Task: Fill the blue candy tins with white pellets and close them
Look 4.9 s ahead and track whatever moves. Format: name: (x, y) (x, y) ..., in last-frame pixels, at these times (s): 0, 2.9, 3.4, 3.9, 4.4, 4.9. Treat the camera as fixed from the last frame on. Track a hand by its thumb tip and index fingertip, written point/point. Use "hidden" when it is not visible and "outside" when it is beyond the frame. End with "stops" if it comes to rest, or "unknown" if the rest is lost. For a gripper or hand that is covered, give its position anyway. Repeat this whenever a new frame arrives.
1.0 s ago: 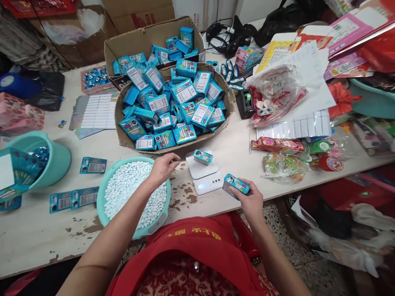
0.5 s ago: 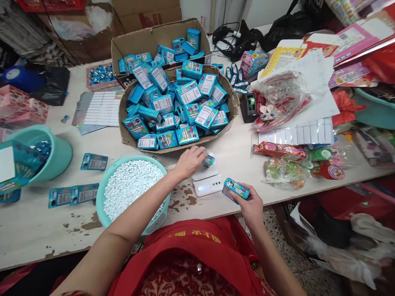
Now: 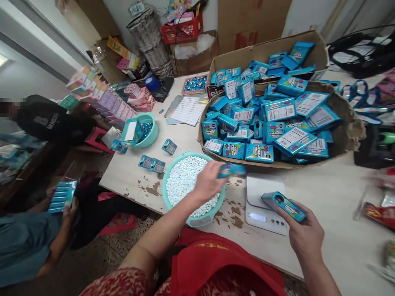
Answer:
blue candy tin: (231, 171) (158, 169) (158, 169) (158, 169) (160, 170) (168, 189)
blue candy tin: (284, 207) (265, 195) stops
blue candy tin: (147, 162) (147, 162) (147, 162) (147, 162) (154, 167) (166, 174)
blue candy tin: (158, 166) (158, 166) (158, 166) (158, 166) (158, 167) (165, 179)
pair of blue candy tins: (119, 147) (119, 147) (119, 147) (125, 149) (155, 161) (173, 166)
handful of small blue caps: hidden (139, 135) (153, 200) hidden hidden hidden
left hand: (227, 177)/(225, 166) (144, 128)/(147, 129) (144, 188)/(146, 177) (126, 149)/(117, 142) (148, 165)/(156, 155) (166, 166)/(177, 164)
right hand: (279, 206)/(290, 201) (211, 214)/(225, 221) (159, 191)/(158, 196) (161, 181)/(167, 183) (164, 179)/(172, 166) (164, 188)/(175, 186)

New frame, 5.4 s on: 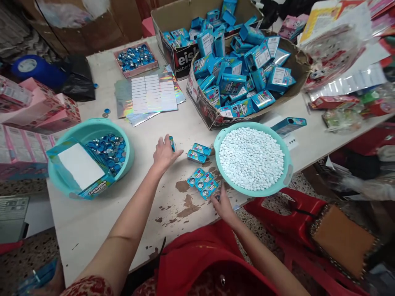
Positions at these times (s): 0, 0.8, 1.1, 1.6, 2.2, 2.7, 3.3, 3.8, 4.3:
blue candy tin: (210, 190) (205, 200) stops
blue candy tin: (172, 144) (206, 173) (203, 171) stops
handful of small blue caps: hidden hidden (234, 223) (226, 219) (220, 198) (224, 201) (216, 206) (219, 193) (224, 203)
left hand: (179, 149)/(171, 133) (193, 178)/(209, 167) (220, 202)/(224, 200) (221, 207)/(221, 208) (198, 170)/(195, 167) (207, 175)/(206, 166) (213, 198)/(218, 195) (208, 190)/(202, 187) (201, 179)/(199, 174)
right hand: (211, 195)/(219, 180) (207, 206)/(208, 200) (241, 206)/(223, 205) (225, 206)/(220, 209) (224, 192)/(218, 188) (227, 186)/(215, 187) (219, 198)/(215, 196) (221, 193)/(217, 188) (224, 193)/(221, 191)

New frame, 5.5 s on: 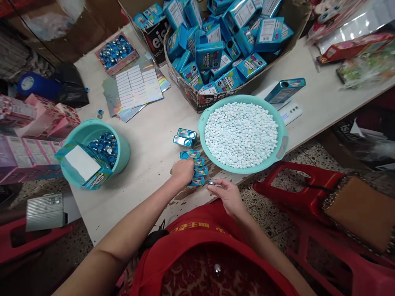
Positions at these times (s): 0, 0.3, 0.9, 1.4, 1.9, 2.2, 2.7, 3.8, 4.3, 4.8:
blue candy tin: (197, 182) (197, 182) (196, 182) (199, 183) (178, 188) (187, 176) (187, 176) (187, 176) (186, 177) (158, 191)
blue candy tin: (197, 163) (197, 163) (197, 163) (197, 163) (197, 163) (197, 163) (197, 163) (197, 163) (196, 165) (170, 175)
blue candy tin: (201, 172) (201, 172) (201, 172) (201, 172) (201, 172) (201, 172) (201, 172) (201, 172) (193, 172) (166, 184)
blue candy tin: (190, 155) (190, 155) (190, 155) (190, 155) (190, 155) (190, 155) (190, 155) (190, 155) (194, 155) (168, 164)
blue cardboard display tray with white inside: (82, 163) (82, 163) (82, 163) (82, 163) (69, 161) (53, 161) outside (164, 176) (168, 176) hidden
blue printed cardboard header card: hidden hidden hidden hidden hidden (71, 162) (69, 154) (96, 151) stops
teal plastic basin of caps: (95, 154) (95, 154) (95, 154) (95, 154) (95, 154) (95, 154) (86, 157) (84, 152) stops
left hand: (191, 171)/(190, 165) (194, 170)/(190, 166) (186, 182)/(184, 175) (189, 183)/(189, 179) (89, 158)/(86, 160) (81, 168)/(82, 176) (57, 194)/(63, 202) (163, 165)/(160, 157) (180, 162)/(183, 149) (151, 169)/(156, 155)
right hand: (208, 186)/(210, 183) (204, 185)/(202, 184) (195, 182)/(207, 174) (190, 181)/(207, 170) (165, 194)/(166, 183) (97, 175)/(115, 162) (99, 153)/(109, 144) (193, 186)/(206, 153) unknown

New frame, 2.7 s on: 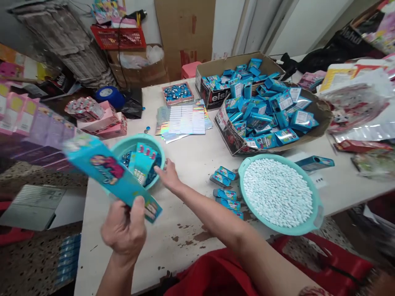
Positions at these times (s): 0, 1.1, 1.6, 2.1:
blue candy tin: (233, 213) (233, 213) (239, 219) (215, 226)
blue candy tin: (228, 204) (228, 204) (230, 203) (207, 207)
blue candy tin: (232, 214) (232, 214) (231, 213) (206, 219)
blue candy tin: (225, 195) (225, 195) (231, 194) (208, 196)
blue cardboard display tray with white inside: (112, 177) (194, 206) (208, 208) hidden
blue printed cardboard header card: (143, 163) (162, 166) stops
teal plastic basin of caps: (133, 164) (152, 164) stops
left hand: (144, 202)/(141, 211) (195, 193)/(192, 184) (225, 198)/(222, 185) (204, 198)/(202, 184)
right hand: (157, 167)/(163, 160) (225, 227)/(242, 195) unknown

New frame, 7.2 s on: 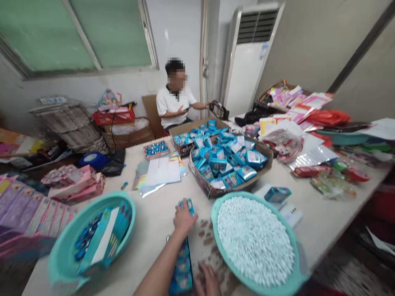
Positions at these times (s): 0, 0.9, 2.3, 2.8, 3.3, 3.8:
pair of blue candy tins: (186, 207) (186, 210) outside outside stops
left hand: (193, 213)/(183, 199) (191, 217)/(186, 196) outside/(202, 295) outside/(197, 277) (162, 192)/(162, 176) (161, 183)/(166, 174)
right hand: (197, 273)/(196, 261) outside/(199, 291) outside/(195, 294) outside/(201, 285) (182, 286)/(190, 259) (179, 294)/(191, 259)

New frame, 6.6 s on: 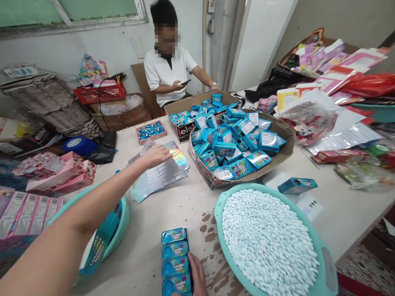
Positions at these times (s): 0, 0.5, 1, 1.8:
holographic sheet of white labels: (159, 171) outside hidden outside
right hand: (172, 289)/(188, 252) outside/(237, 254) unknown

